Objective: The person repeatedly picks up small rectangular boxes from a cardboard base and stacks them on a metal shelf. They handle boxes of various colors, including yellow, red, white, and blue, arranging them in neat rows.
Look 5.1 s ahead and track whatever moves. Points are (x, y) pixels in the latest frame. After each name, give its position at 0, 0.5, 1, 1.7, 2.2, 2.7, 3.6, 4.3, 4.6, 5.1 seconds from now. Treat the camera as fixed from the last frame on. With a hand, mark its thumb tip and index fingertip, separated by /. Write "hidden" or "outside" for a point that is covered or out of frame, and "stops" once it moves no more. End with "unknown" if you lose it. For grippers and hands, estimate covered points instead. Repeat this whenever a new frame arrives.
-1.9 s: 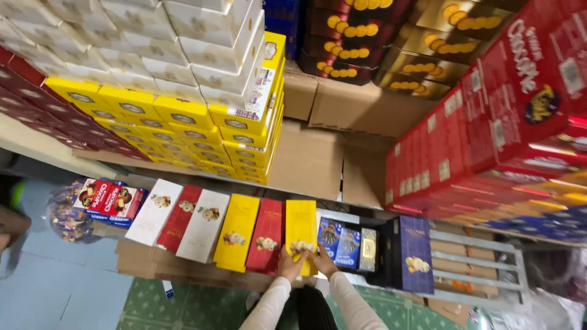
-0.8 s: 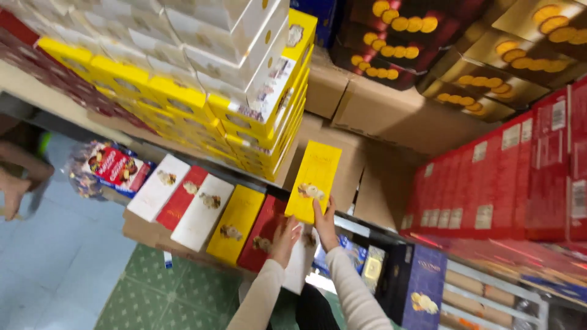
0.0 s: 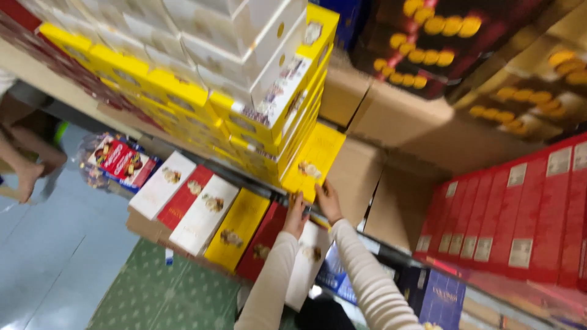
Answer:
yellow coconut cookie box: (314, 161) (293, 199) stops
white coconut cookie box: (307, 264) (305, 263) (303, 282) (315, 177) (309, 155) (290, 196) stops
red coconut cookie box: (262, 243) (262, 243) (262, 243) (262, 243) (262, 243) (267, 240) (279, 270) (316, 156) (312, 151) (307, 178)
left hand: (304, 185)/(293, 191) (304, 251)/(292, 239) (306, 274)/(293, 255) (310, 219)/(308, 196) (305, 204)/(306, 182) (268, 256)/(255, 234) (269, 300)/(252, 265) (315, 216)/(314, 185) (309, 203)/(311, 179) (236, 252)/(228, 233)
right hand: (313, 182)/(319, 176) (313, 263)/(318, 267) (298, 287)/(315, 281) (314, 188)/(337, 183) (306, 174)/(322, 161) (284, 258)/(288, 257) (259, 303)/(285, 297) (314, 178)/(334, 172) (306, 172)/(322, 163) (247, 254)/(252, 254)

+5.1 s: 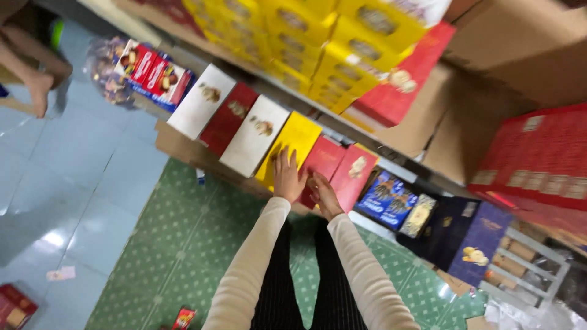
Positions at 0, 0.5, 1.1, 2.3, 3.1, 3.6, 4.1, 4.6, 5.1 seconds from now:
yellow coconut cookie box: (292, 147) (286, 143) (350, 185) (393, 106) stops
white coconut cookie box: (255, 136) (255, 136) (255, 136) (255, 136) (260, 127) (336, 176) (440, 74) (428, 41) (403, 64)
left hand: (306, 171)/(296, 152) (283, 174)/(262, 153) (340, 239)/(321, 194) (383, 158)/(389, 140) (249, 164)/(231, 130) (306, 241)/(300, 189) (441, 169)/(460, 122) (428, 158)/(438, 126) (343, 202)/(332, 187)
right hand: (312, 174)/(313, 174) (275, 152)/(279, 161) (342, 199)/(341, 197) (395, 134)/(390, 131) (229, 130)/(250, 142) (313, 204)/(320, 195) (497, 80)/(482, 98) (499, 104)/(473, 101) (351, 196)/(349, 204)

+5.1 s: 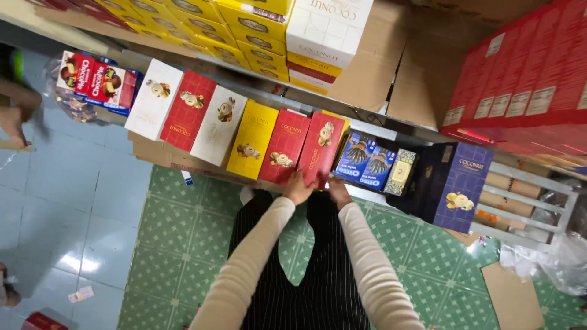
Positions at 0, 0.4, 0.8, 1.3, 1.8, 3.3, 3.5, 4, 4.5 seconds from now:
red coconut cookie box: (321, 148) (322, 148) (324, 153) (405, 129) outside (347, 17) stops
red coconut cookie box: (284, 147) (284, 147) (284, 147) (284, 147) hidden (306, 156) (337, 177) outside outside
left hand: (316, 183)/(304, 169) (319, 168)/(302, 156) (321, 163)/(300, 160) (396, 226)/(362, 181) (362, 78)/(370, 18) (296, 184)/(273, 166) (315, 233)/(289, 198) (354, 91)/(263, 64) outside
right hand: (322, 175)/(323, 184) (324, 164)/(328, 172) (311, 165)/(318, 171) (395, 182)/(397, 165) outside (292, 180)/(303, 180) (315, 213)/(327, 204) outside outside

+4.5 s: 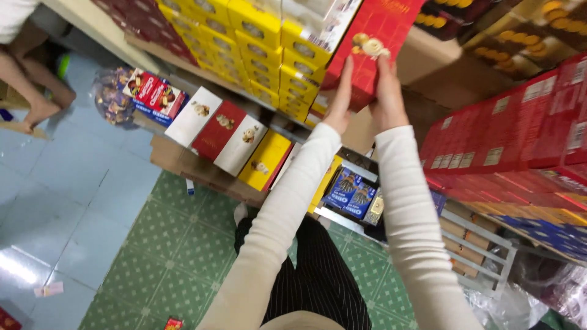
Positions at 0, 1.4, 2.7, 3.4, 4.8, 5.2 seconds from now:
red coconut cookie box: (376, 46) (360, 59) stops
yellow coconut cookie box: (266, 160) (263, 152) (370, 141) (383, 10) hidden hidden
left hand: (351, 59)/(352, 57) (254, 164)/(246, 159) (319, 193)/(319, 146) (362, 100)/(374, 55) (218, 165)/(212, 154) (223, 158)/(219, 155)
right hand: (383, 55)/(380, 50) (258, 155)/(265, 165) (359, 200)/(382, 174) (392, 26)/(402, 33) (229, 154)/(241, 164) (234, 150)/(241, 161)

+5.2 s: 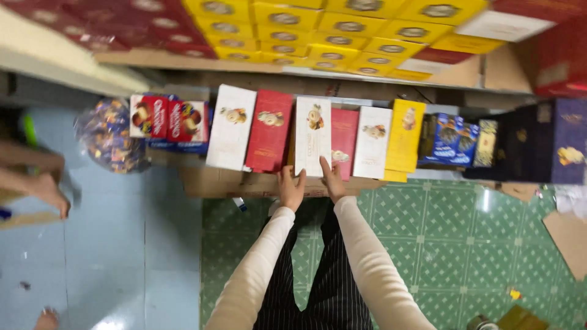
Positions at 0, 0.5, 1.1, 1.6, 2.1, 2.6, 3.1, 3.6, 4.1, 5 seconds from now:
white coconut cookie box: (313, 136) (493, 159) (492, 20) (483, 23) (477, 55) (477, 55) (477, 55) (477, 55) (477, 55) hidden
red coconut cookie box: (270, 130) (270, 130) (270, 130) (270, 130) (270, 130) (273, 129) (313, 151) (527, 128) (526, 7) (515, 2)
left hand: (305, 171)/(293, 168) (467, 191)/(439, 178) (498, 68)/(468, 77) (473, 73)/(450, 77) (326, 174)/(317, 174) (263, 160)/(250, 160) (317, 186)/(298, 178) (518, 174)/(480, 154) (538, 46)/(483, 66) (527, 50)/(478, 64)
right hand: (320, 156)/(325, 164) (505, 198)/(501, 191) (515, 47)/(502, 49) (473, 60)/(473, 52) (377, 152)/(373, 155) (272, 154)/(287, 154) (318, 171)/(332, 167) (565, 170)/(558, 159) (572, 26)/(553, 30) (570, 11)/(551, 11)

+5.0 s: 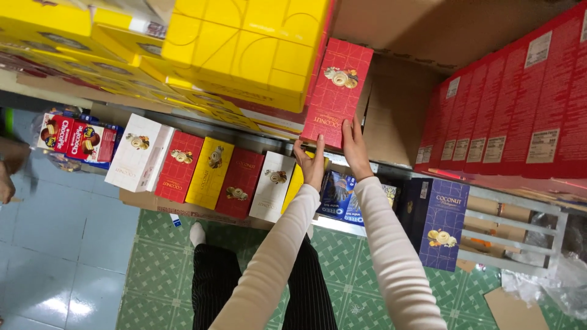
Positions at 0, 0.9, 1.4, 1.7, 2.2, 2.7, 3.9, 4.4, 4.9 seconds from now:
red coconut cookie box: (337, 92) (343, 132) (343, 132) (343, 132) (343, 132) (343, 132) (343, 132) (343, 132) hidden
white coconut cookie box: (134, 152) (134, 152) (136, 148) (139, 158) (215, 202) (356, 194) (354, 132) (354, 132) hidden
left hand: (324, 138)/(303, 140) (164, 202)/(157, 201) (112, 184)/(81, 169) (107, 194)/(90, 182) (156, 238)/(162, 221) (306, 240)/(306, 222) (281, 176)/(281, 169) (161, 205)/(160, 203) (133, 182)/(121, 176)
right hand: (341, 113)/(350, 107) (175, 202)/(181, 197) (99, 181)/(119, 180) (91, 189)/(119, 184) (158, 245)/(184, 229) (343, 246)/(355, 234) (289, 186)/(292, 176) (150, 206)/(156, 202) (106, 182)/(132, 177)

